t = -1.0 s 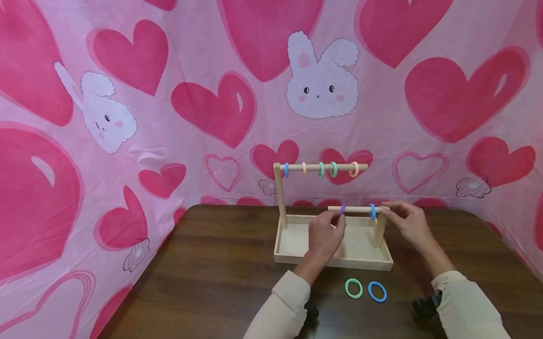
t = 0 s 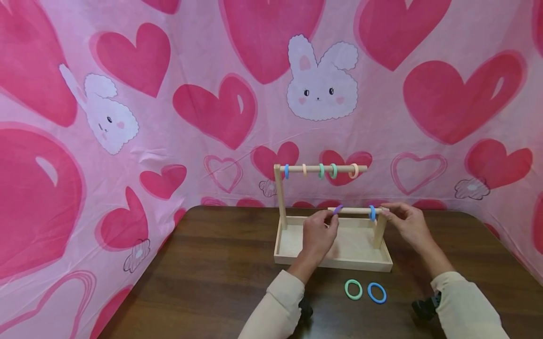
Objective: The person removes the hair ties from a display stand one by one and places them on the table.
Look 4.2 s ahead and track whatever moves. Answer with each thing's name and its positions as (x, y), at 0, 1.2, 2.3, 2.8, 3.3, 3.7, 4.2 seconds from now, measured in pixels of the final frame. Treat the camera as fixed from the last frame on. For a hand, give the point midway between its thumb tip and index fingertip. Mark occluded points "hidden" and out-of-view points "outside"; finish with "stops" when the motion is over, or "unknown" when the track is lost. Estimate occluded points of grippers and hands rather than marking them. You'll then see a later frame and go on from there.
purple hair tie: (338, 210) (327, 211) (324, 218) (323, 224) (325, 228) (324, 236) (324, 246)
left hand: (339, 216) (330, 218) (325, 224) (326, 228) (325, 232) (324, 239) (323, 251)

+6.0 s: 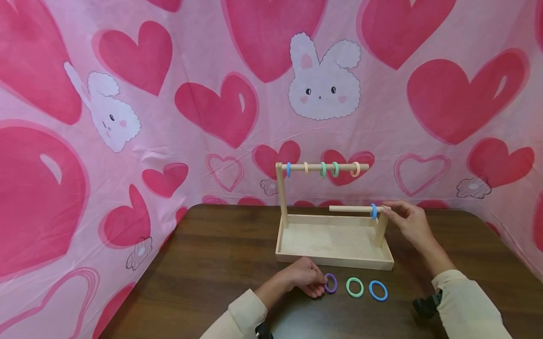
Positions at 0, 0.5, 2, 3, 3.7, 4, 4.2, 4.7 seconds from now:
left hand: (329, 289) (327, 289) (336, 264) (360, 237) (370, 230) (373, 225) (374, 222) (380, 220)

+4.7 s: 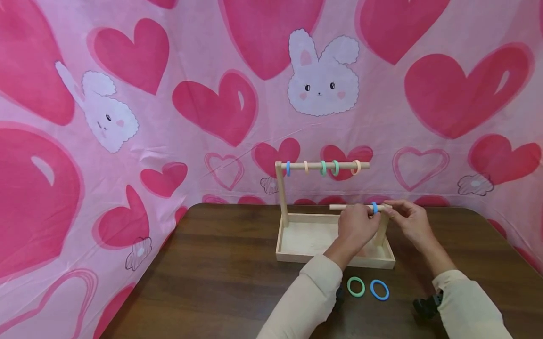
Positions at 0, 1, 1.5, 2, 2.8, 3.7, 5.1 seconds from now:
blue hair tie: (374, 209) (369, 209) (363, 208) (357, 207) (348, 206) (336, 207) (322, 216)
left hand: (381, 219) (376, 215) (369, 214) (364, 214) (353, 213) (341, 213) (323, 221)

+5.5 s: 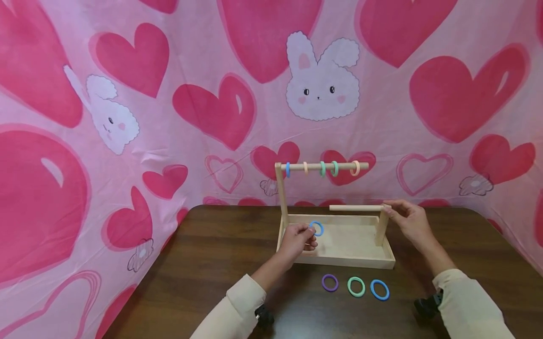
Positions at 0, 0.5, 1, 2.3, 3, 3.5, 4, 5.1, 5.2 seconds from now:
blue hair tie: (316, 229) (314, 245) (310, 263) (304, 276) stops
left hand: (317, 234) (314, 250) (307, 269) (298, 282) (287, 219) (273, 172) (279, 163) stops

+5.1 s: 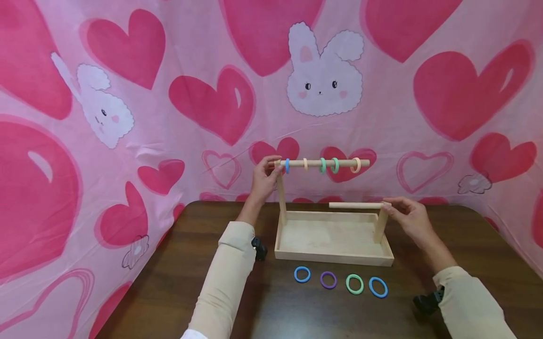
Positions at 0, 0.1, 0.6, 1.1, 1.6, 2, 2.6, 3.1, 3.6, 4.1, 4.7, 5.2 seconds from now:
peach hair tie: (356, 165) (356, 165) (356, 165) (356, 165) (356, 165) (356, 165) (357, 165) (361, 164) (363, 163) (367, 164) (371, 164) (374, 165)
right hand: (385, 204) (384, 204) (384, 202) (372, 187) (364, 175) (360, 169) (359, 169) (362, 168) (365, 167) (367, 167) (370, 168) (372, 168)

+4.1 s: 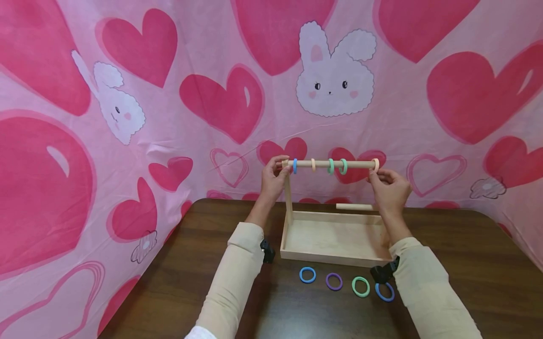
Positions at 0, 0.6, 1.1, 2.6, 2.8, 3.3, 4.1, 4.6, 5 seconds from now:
peach hair tie: (376, 166) (380, 166) (383, 167) (387, 171) (387, 172) (390, 177) (392, 186) (394, 194) (393, 199)
right hand: (376, 169) (379, 170) (382, 170) (388, 173) (388, 174) (391, 180) (396, 191) (397, 199) (397, 204)

